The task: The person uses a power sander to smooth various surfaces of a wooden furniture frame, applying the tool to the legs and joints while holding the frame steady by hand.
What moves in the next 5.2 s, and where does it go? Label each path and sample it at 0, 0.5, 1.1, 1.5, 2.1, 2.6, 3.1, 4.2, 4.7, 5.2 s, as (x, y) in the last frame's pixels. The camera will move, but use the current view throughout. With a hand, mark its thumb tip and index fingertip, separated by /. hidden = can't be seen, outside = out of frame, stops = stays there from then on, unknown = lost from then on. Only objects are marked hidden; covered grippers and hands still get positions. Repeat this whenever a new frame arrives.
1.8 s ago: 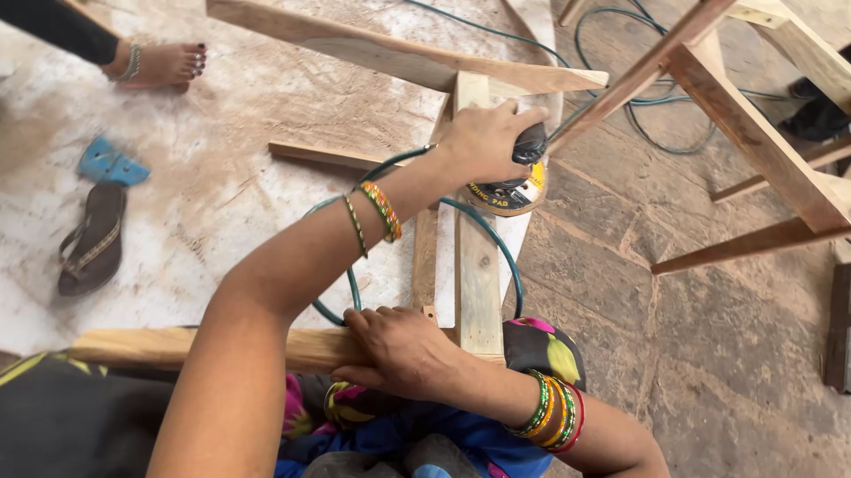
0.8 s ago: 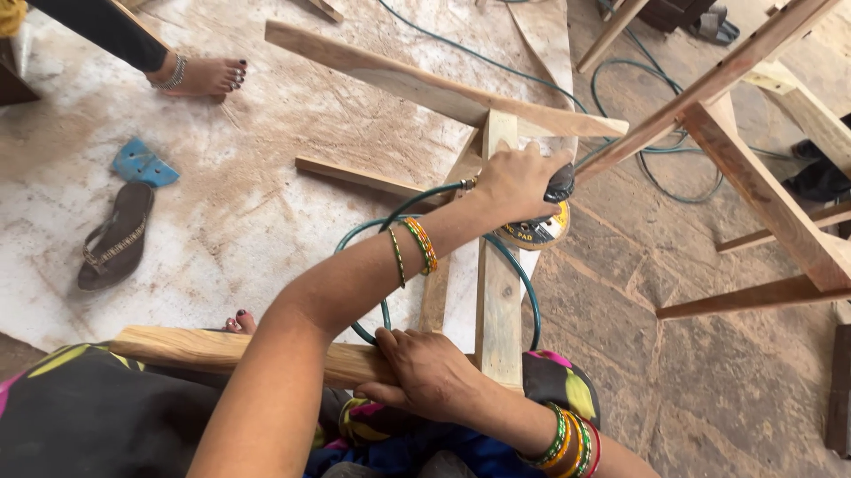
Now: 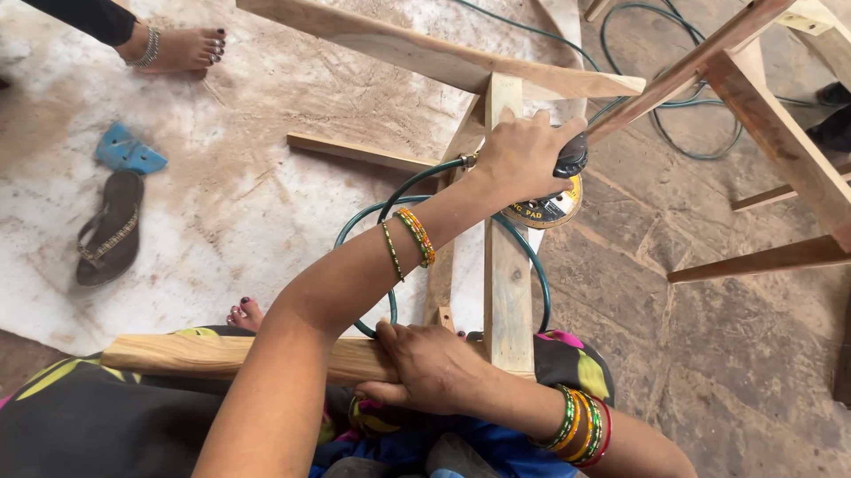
left hand: (570, 188)/(578, 125) (565, 189)/(575, 115) (567, 180)/(572, 109) (567, 177)/(579, 107) (570, 181)/(585, 109) stops
right hand: (361, 393)/(392, 346) (360, 399)/(381, 325) (356, 399)/(374, 309) (355, 401)/(377, 313) (357, 402)/(380, 316) stops

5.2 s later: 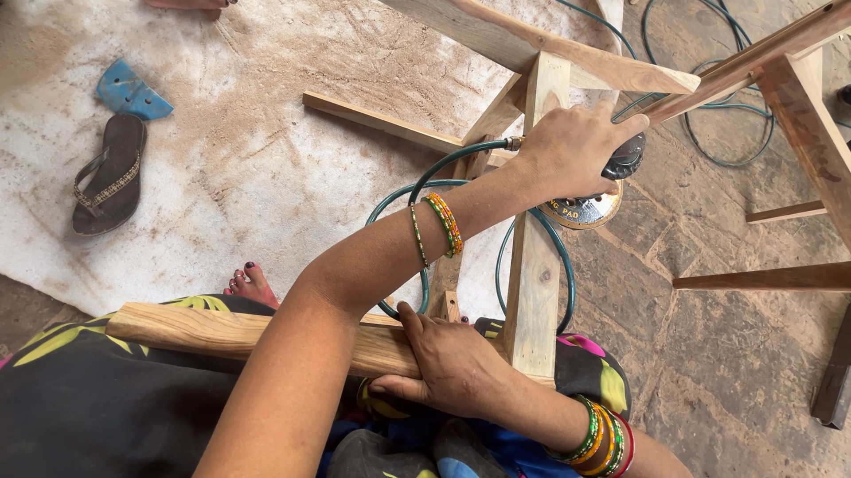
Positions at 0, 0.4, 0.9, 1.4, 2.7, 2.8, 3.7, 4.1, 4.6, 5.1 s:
right hand: (376, 392)/(405, 301) (375, 391)/(404, 299) (374, 393)/(403, 301) (469, 368)/(481, 281) (437, 333)/(429, 310) (438, 333)/(428, 309) (438, 332)/(427, 301) stops

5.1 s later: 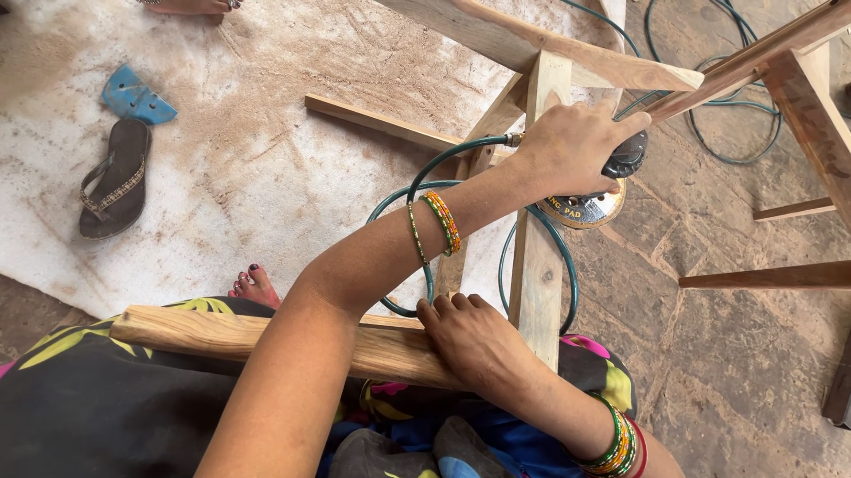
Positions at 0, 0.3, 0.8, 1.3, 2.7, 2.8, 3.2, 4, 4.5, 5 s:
left hand: (614, 192)/(645, 117) (614, 192)/(646, 116) (613, 190)/(647, 115) (613, 191)/(645, 117) (614, 163)/(633, 114) (615, 161)/(631, 122) (604, 156)/(612, 131) stops
right hand: (442, 334)/(429, 300) (443, 334)/(429, 300) (442, 334)/(431, 301) (444, 337)/(430, 299) (575, 82)/(598, 70) (570, 86)/(588, 90) (563, 87)/(592, 91) (557, 84)/(583, 85) stops

